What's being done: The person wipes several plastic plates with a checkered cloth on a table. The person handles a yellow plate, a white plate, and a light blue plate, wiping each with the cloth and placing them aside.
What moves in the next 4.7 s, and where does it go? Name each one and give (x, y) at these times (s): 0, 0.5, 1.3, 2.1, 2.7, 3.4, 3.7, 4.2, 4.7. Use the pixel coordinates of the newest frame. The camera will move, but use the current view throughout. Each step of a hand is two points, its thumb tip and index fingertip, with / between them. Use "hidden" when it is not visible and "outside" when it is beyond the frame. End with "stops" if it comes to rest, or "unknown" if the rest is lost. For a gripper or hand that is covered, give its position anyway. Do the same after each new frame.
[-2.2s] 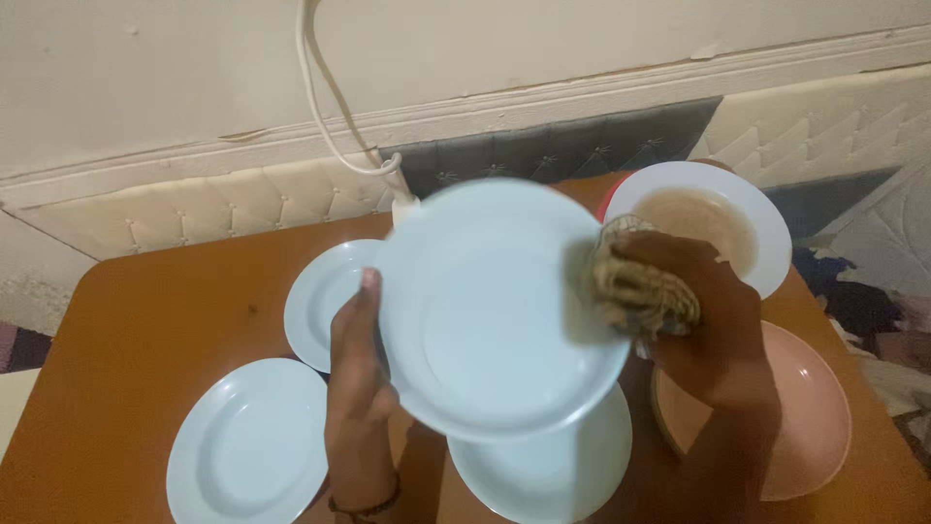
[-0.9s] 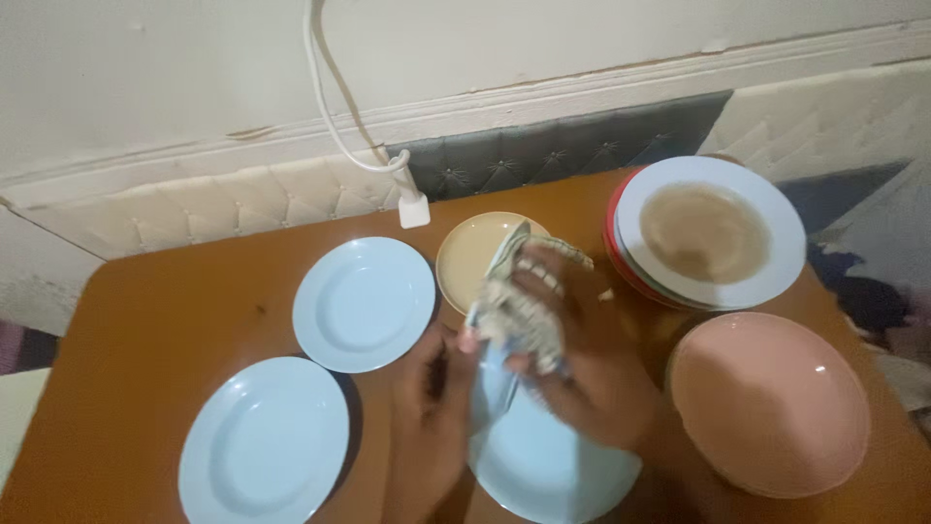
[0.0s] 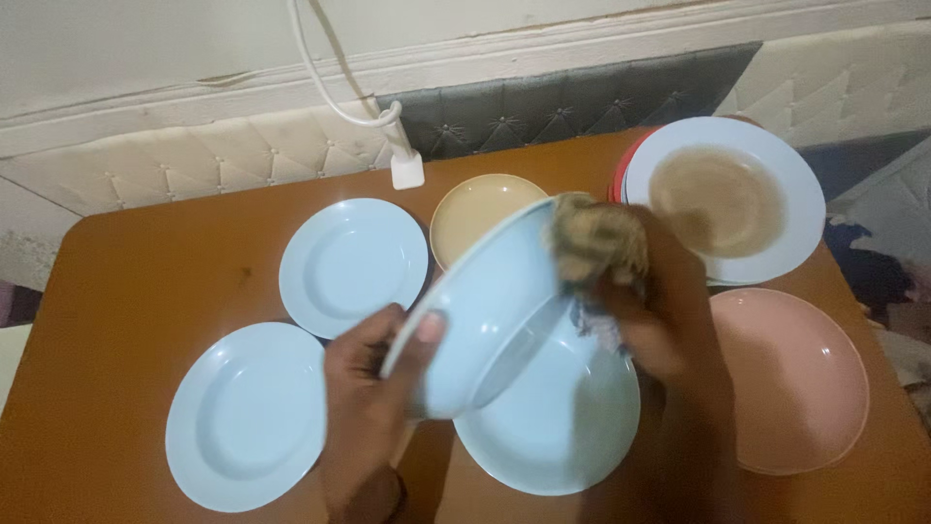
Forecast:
light blue deep plastic plate: (483, 309) (460, 251) (486, 272) (456, 290) (522, 307) (543, 265) (574, 270) (512, 256) (540, 255)
checkered cloth: (596, 259) (569, 273) (577, 262) (476, 311) (660, 250) (774, 204) (545, 256) (469, 309) (529, 296)
left hand: (431, 317)/(417, 366) (334, 252)/(378, 217) (384, 269)/(423, 247) (384, 275)/(410, 248) (457, 286)/(430, 268) (451, 257)/(460, 260) (514, 282)/(506, 266) (433, 260)/(435, 250) (519, 314)/(500, 245)
right hand: (585, 283)/(582, 226) (563, 308)/(572, 254) (562, 289)/(571, 225) (447, 419)/(474, 286) (611, 268)/(637, 225) (684, 214)/(788, 168) (510, 332)/(527, 221) (628, 234)/(690, 185) (647, 206)/(637, 198)

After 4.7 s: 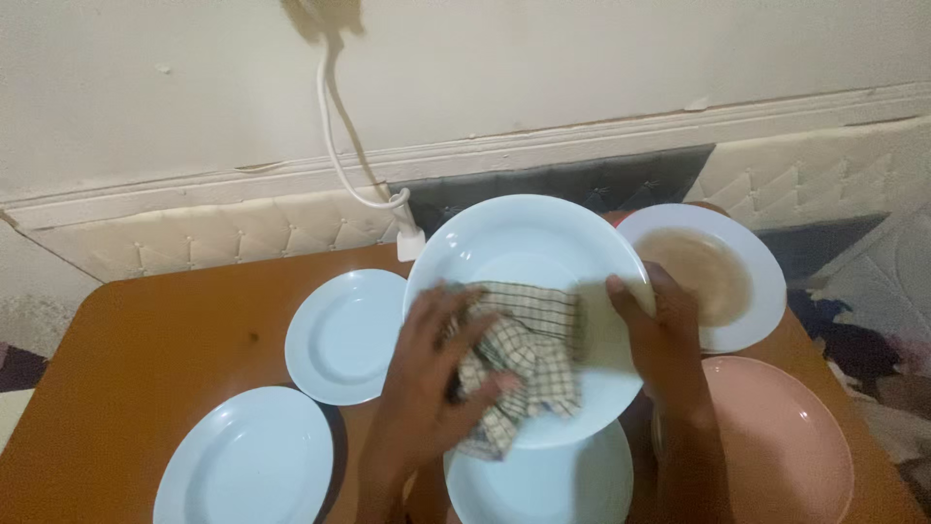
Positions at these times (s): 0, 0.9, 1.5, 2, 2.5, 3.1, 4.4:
light blue deep plastic plate: (527, 320) (529, 339) (543, 347) (550, 343) (536, 363) (542, 364) (527, 374)
checkered cloth: (515, 357) (557, 394) (569, 399) (528, 362) (502, 324) (515, 330) (503, 328)
left hand: (507, 372)/(490, 313) (539, 415)/(559, 366) (552, 424)/(570, 372) (522, 385)/(527, 334) (493, 355)/(492, 302) (508, 357)/(507, 304) (491, 355)/(490, 305)
right hand: (614, 279)/(608, 271) (617, 290)/(603, 284) (627, 304)/(619, 288) (637, 301)/(629, 290) (604, 314)/(599, 302) (608, 316)/(596, 303) (583, 328)/(578, 310)

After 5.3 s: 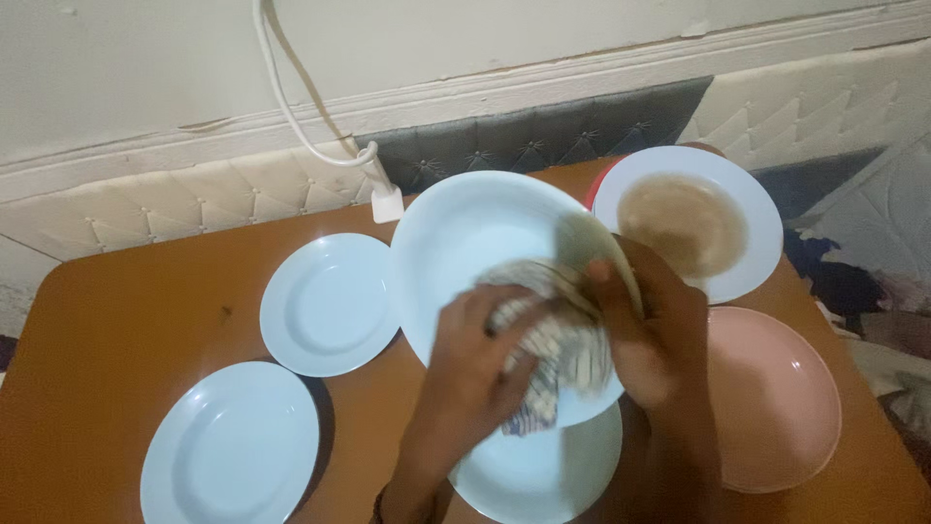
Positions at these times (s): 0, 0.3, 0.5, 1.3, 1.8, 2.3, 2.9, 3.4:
light blue deep plastic plate: (515, 298) (514, 343) (523, 330) (522, 309) (523, 331) (499, 332) (509, 331) (522, 311)
checkered cloth: (545, 338) (508, 307) (493, 299) (534, 345) (485, 301) (513, 314) (543, 353) (538, 354)
left hand: (530, 360)/(547, 305) (491, 331)/(496, 279) (490, 331)/(490, 276) (512, 365)/(533, 311) (480, 330)/(479, 277) (501, 343)/(499, 294) (529, 373)/(545, 322) (519, 370)/(542, 324)
right hand: (597, 263)/(590, 247) (564, 299)/(554, 292) (594, 287)/(584, 270) (602, 267)/(599, 251) (597, 293)/(591, 273) (547, 310)/(565, 277) (565, 305)/(562, 278) (593, 278)/(594, 255)

